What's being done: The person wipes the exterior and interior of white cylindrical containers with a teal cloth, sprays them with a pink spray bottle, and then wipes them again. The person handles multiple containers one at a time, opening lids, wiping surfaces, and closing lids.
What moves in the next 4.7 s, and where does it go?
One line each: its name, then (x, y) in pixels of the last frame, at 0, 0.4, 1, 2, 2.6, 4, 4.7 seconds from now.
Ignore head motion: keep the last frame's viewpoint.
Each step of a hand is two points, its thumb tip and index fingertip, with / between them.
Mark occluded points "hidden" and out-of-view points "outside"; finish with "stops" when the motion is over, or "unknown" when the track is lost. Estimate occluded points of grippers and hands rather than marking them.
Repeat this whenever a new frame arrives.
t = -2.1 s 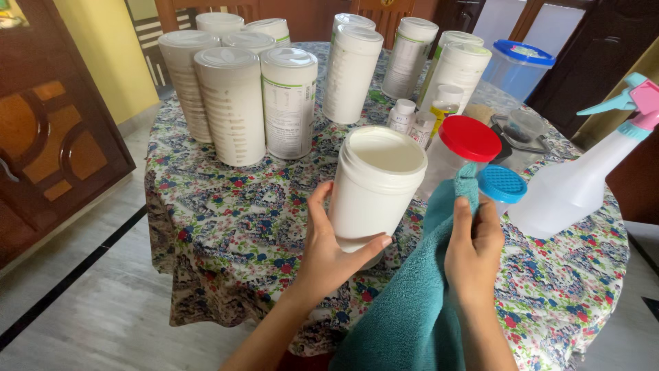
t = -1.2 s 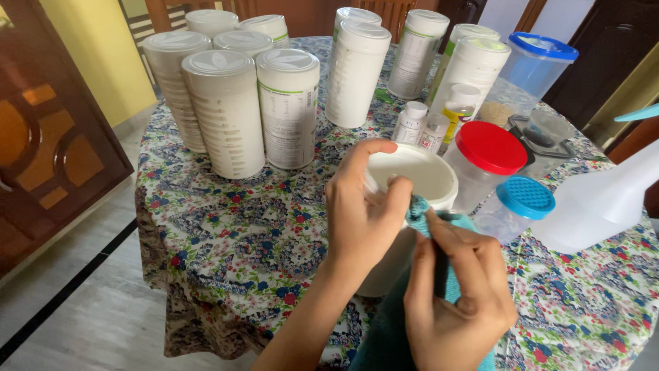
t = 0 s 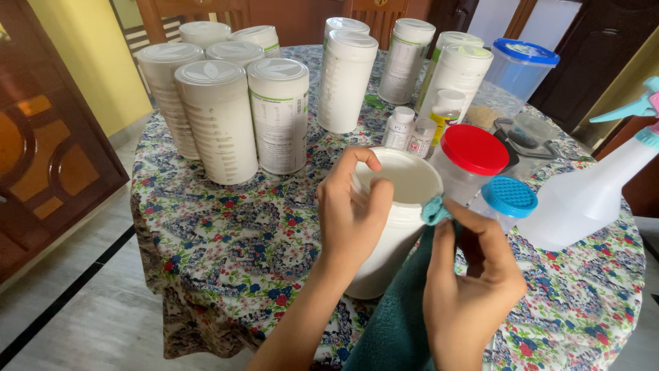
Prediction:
white canister with green stripe: (391, 227) (386, 229) (394, 221) (396, 225) (390, 221) (384, 221) (322, 188)
teal cloth: (402, 309) (392, 314) (408, 312) (403, 330) (395, 327) (393, 309) (390, 321)
left hand: (379, 179)/(375, 170) (374, 180)/(371, 172) (393, 169)/(373, 155) (401, 190)/(367, 158) (383, 175)/(360, 148) (369, 172)/(365, 144) (299, 136)/(298, 118)
right hand: (443, 224)/(450, 208) (420, 228)/(431, 227) (447, 209)/(457, 189) (440, 239)/(448, 217) (438, 212)/(445, 191) (436, 185)/(418, 170) (406, 231)/(404, 232)

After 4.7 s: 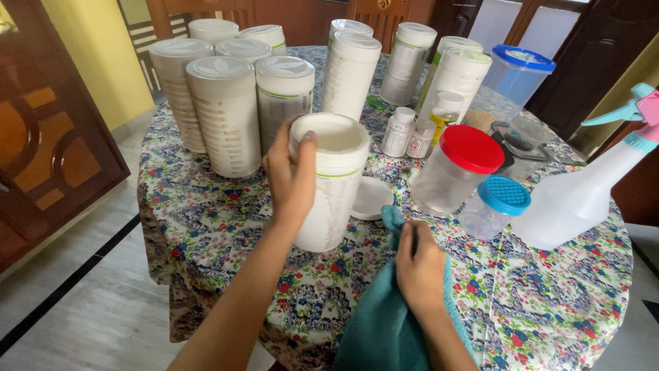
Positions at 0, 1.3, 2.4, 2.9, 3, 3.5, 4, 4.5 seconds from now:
white canister with green stripe: (327, 185) (308, 177) stops
round white screw lid: (371, 198) (384, 203) (384, 230) (382, 216) (382, 217) (388, 213) (390, 215) (393, 222)
teal cloth: (389, 314) (390, 306) (381, 300) (375, 306) (377, 306) (372, 305) (371, 301) (389, 308)
left hand: (309, 134)/(308, 118) (380, 201)/(381, 207) (370, 206)/(387, 208) (354, 196)/(375, 196) (356, 195)/(376, 194) (360, 198)/(377, 197) (368, 199)/(387, 201) (368, 199)/(392, 199)
right hand: (407, 229)/(405, 230) (437, 230)/(453, 213) (405, 223)/(400, 211) (389, 244)/(383, 232) (402, 238)/(396, 223) (385, 247)/(377, 233) (387, 222)/(382, 209) (417, 225)/(412, 213)

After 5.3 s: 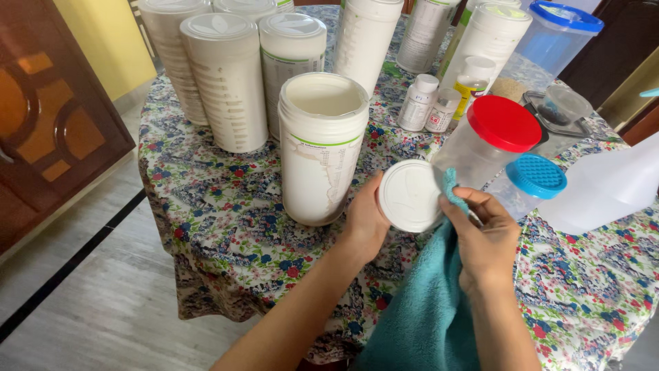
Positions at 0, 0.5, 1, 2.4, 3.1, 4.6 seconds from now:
white canister with green stripe: (320, 153) (320, 153) (320, 153) (320, 153) (323, 158) (336, 167)
round white screw lid: (411, 196) (409, 183) (404, 201) (441, 135) (378, 63) (330, 93)
teal cloth: (427, 304) (409, 304) (417, 306) (426, 314) stops
left hand: (375, 173)/(401, 170) (380, 159)/(408, 154) (387, 165)/(422, 170) (512, 185)/(449, 83) (367, 136)/(263, 33) (361, 174)/(305, 89)
right hand: (445, 201)/(455, 190) (392, 215)/(395, 203) (423, 194)/(417, 177) (457, 120)/(419, 126) (369, 79)/(378, 19) (322, 163)/(314, 72)

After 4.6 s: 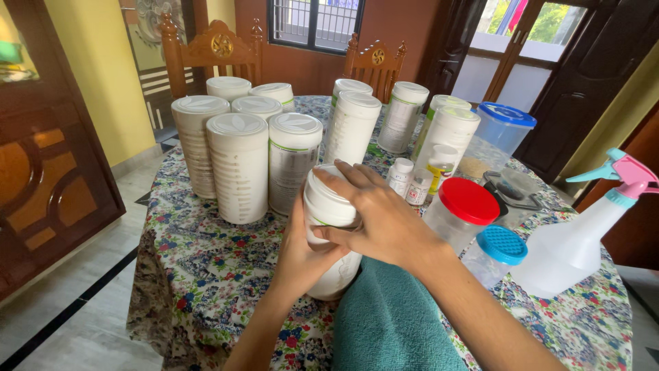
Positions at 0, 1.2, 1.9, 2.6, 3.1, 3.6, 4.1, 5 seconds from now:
white canister with green stripe: (332, 237) (350, 263) (354, 259) (354, 259) (352, 262) (352, 255) stops
round white screw lid: (332, 185) (442, 272) (448, 264) (450, 267) (446, 271) (443, 257) stops
left hand: (354, 245)/(310, 179) (290, 239)/(305, 235) stops
right hand: (325, 237)/(319, 170) (434, 322)/(433, 229) (456, 319)/(447, 214) (458, 321)/(441, 214) (451, 326)/(445, 221) (455, 272)/(445, 218) (456, 263)/(443, 221) (442, 279)/(445, 217)

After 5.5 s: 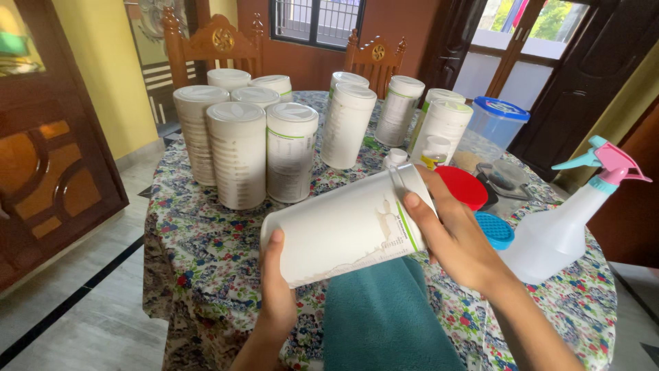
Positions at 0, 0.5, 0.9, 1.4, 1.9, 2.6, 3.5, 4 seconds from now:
white canister with green stripe: (343, 227) (337, 190) (358, 151) (365, 139) (352, 77) (306, 64) (297, 96) (305, 111)
round white screw lid: (417, 202) (372, 124) (383, 94) (378, 93) (366, 26) (306, 26) (296, 81) (302, 87)
left hand: (273, 233)/(287, 218) (318, 244)/(299, 206) (342, 196)/(313, 163) (352, 152)/(339, 127) (300, 118)/(285, 112) (298, 116)/(271, 70) (296, 119)/(278, 82) (305, 106)/(287, 72)
right hand: (408, 196)/(408, 170) (364, 175)/(391, 138) (345, 167)/(380, 137) (353, 154)/(384, 130) (340, 93)/(372, 65) (293, 86)/(325, 48) (290, 101)/(318, 74) (333, 92)/(343, 78)

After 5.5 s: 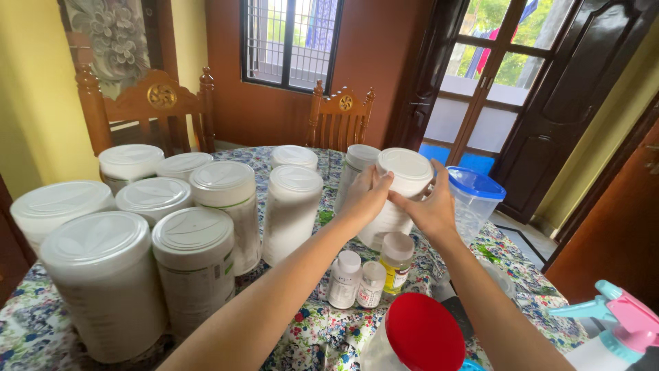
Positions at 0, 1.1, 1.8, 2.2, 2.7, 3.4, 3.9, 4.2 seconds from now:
white canister with embossed lid: (394, 199) outside outside outside outside outside outside outside
left hand: (390, 173)/(377, 164) outside/(222, 272) outside outside outside outside outside outside
right hand: (389, 196)/(435, 161) (255, 362)/(320, 271) outside outside outside outside outside outside

